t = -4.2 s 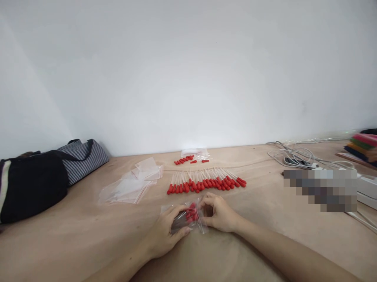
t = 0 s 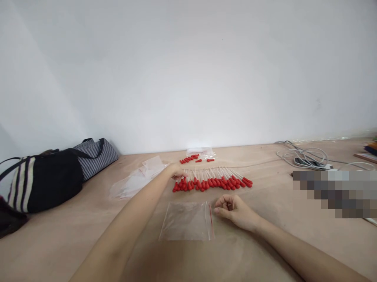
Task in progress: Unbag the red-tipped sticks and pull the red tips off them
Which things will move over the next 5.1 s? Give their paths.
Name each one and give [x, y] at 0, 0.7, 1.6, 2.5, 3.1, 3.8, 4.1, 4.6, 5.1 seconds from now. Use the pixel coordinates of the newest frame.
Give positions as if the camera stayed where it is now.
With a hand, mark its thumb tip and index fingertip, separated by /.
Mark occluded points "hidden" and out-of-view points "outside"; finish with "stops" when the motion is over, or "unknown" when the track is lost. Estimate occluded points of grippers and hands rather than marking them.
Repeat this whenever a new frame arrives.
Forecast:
clear zip bag: [187, 222] [188, 220] [138, 187] stops
red rubber tip: hidden hidden hidden hidden hidden hidden hidden [202, 194] [196, 203]
clear glass stick: hidden hidden hidden hidden hidden hidden hidden [199, 179] [206, 202]
left hand: [187, 172]/[185, 171] [203, 247]/[204, 214] [151, 185]/[155, 179] [204, 194]/[206, 181] [203, 186]/[203, 187] [192, 191]/[194, 182] [190, 191]/[194, 183] [205, 189]/[206, 192] [199, 205]/[201, 205]
right hand: [214, 211]/[217, 211] [214, 211]/[219, 214] [213, 213]/[218, 215] [215, 188]/[213, 181] [215, 183]/[215, 184] [204, 188]/[207, 185] [205, 183]/[207, 186] [206, 199]/[205, 200] [208, 204]/[205, 198]

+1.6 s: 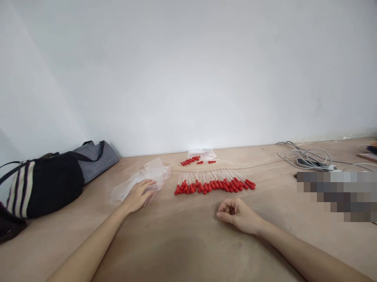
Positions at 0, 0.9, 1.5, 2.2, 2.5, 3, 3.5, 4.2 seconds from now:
red rubber tip: hidden hidden hidden hidden hidden [204, 197] [199, 206] [201, 207]
clear glass stick: hidden hidden hidden hidden hidden [201, 181] [209, 206] [210, 206]
left hand: [153, 188]/[156, 182] [206, 197]/[209, 184] [205, 189]/[205, 189] [194, 194]/[196, 185] [192, 194]/[196, 185] [207, 192]/[208, 194] [201, 208]/[204, 208] [200, 206]/[201, 213]
right hand: [216, 217]/[221, 219] [217, 190]/[215, 184] [217, 186]/[217, 186] [206, 190]/[209, 188] [207, 185]/[209, 188] [209, 202]/[208, 203] [211, 207]/[207, 201] [212, 207]/[215, 212]

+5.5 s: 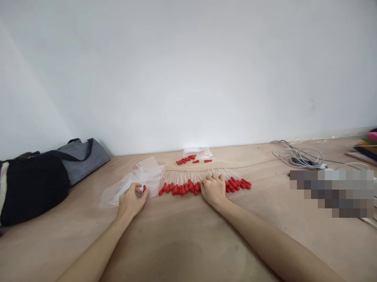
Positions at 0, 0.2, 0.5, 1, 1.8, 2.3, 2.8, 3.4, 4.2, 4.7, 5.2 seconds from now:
red rubber tip: hidden hidden hidden hidden [196, 207] [198, 207] [186, 204] [146, 183] [144, 187] [142, 189] [141, 192]
clear glass stick: hidden hidden hidden hidden [208, 208] [207, 206] [215, 200] [213, 181] [202, 181] stops
left hand: [148, 189]/[142, 187] [147, 187]/[142, 188] [145, 186]/[142, 186] [178, 204]/[178, 207] [201, 210]/[201, 210] [201, 209]/[203, 208] [185, 202]/[187, 207] [149, 187]/[146, 185] [147, 189]/[143, 191] [157, 194]/[154, 194] [189, 207]/[190, 211]
right hand: [203, 181]/[204, 187] [202, 182]/[204, 187] [213, 184]/[214, 183] [213, 183]/[215, 185] [212, 210]/[211, 206] [208, 206]/[204, 204] [219, 200]/[214, 201] [218, 185]/[213, 186] [203, 186]/[201, 189] [220, 184]/[223, 182] [221, 185]/[221, 185]

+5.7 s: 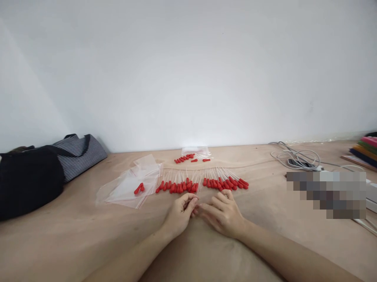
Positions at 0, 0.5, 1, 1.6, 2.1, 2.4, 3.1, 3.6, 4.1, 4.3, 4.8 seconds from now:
red rubber tip: hidden [193, 210] [193, 212] [185, 204] [128, 185] [129, 187] [134, 190] stops
red rubber tip: hidden hidden hidden hidden hidden hidden hidden [206, 197] [195, 202] [199, 205] [201, 205]
clear glass stick: [199, 196] [204, 209] [204, 211] [206, 205] [206, 171] [201, 176] [201, 182] hidden hidden hidden hidden
clear glass stick: hidden hidden hidden hidden hidden hidden hidden [204, 184] [208, 202] [208, 204] [209, 205]
left hand: [198, 200]/[200, 203] [199, 213]/[197, 216] [197, 215]/[192, 220] [189, 206]/[190, 209] [135, 183]/[137, 181] [138, 183]/[136, 184] [182, 198]/[183, 199] [198, 197]/[201, 205] [199, 203]/[200, 204] [200, 206]/[204, 207] [199, 204]/[200, 213]
right hand: [203, 211]/[201, 205] [207, 208]/[206, 210] [207, 210]/[209, 216] [212, 206]/[211, 210] [207, 173]/[206, 179] [202, 174]/[203, 172] [215, 188]/[217, 184] [207, 199]/[208, 197] [212, 206]/[208, 196] [208, 207]/[204, 201] [209, 205]/[211, 210]

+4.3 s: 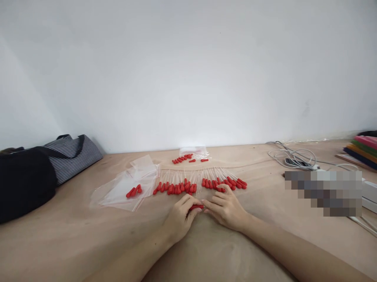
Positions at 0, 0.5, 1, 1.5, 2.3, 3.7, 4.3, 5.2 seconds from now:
red rubber tip: [197, 207] [200, 207] [180, 196] [127, 193] stops
red rubber tip: hidden hidden hidden hidden hidden [196, 210] [196, 213] [132, 185]
clear glass stick: [207, 206] [208, 207] [215, 183] [200, 173] [200, 185] hidden hidden hidden
clear glass stick: hidden hidden hidden hidden hidden [206, 210] [206, 213] [201, 181]
left hand: [199, 208]/[202, 208] [198, 206]/[199, 215] [177, 197]/[182, 194] [131, 192]/[129, 191] [166, 199]/[168, 198] [201, 212]/[199, 216] [198, 214]/[195, 221] [135, 185]/[132, 183]
right hand: [207, 208]/[203, 203] [207, 207]/[210, 212] [219, 185]/[216, 189] [200, 172]/[202, 170] [220, 191]/[219, 183] [208, 209]/[209, 210] [211, 213]/[213, 216] [203, 179]/[203, 183]

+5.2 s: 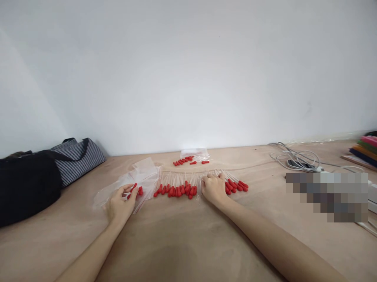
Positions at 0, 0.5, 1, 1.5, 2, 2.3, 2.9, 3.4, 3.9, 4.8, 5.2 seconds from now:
red rubber tip: hidden hidden hidden hidden [200, 211] [201, 214] [200, 216] [183, 214] [128, 188] [128, 196] [127, 197]
clear glass stick: hidden hidden hidden hidden [212, 198] [209, 211] [208, 216] [215, 195] [204, 188] stops
left hand: [137, 187]/[134, 186] [145, 189]/[142, 187] [198, 206]/[201, 201] [206, 199]/[210, 201] [210, 211]/[208, 217] [206, 218]/[206, 218] [204, 220]/[200, 223] [186, 216]/[188, 216] [131, 191]/[127, 189] [140, 192]/[136, 189] [188, 208]/[189, 210]
right hand: [204, 181]/[204, 186] [205, 194]/[203, 186] [208, 185]/[206, 186] [223, 196]/[218, 194] [215, 214]/[210, 208] [212, 211]/[208, 208] [215, 215]/[215, 220] [222, 200]/[215, 196] [207, 185]/[207, 190] [215, 194]/[215, 190] [214, 188]/[213, 188]

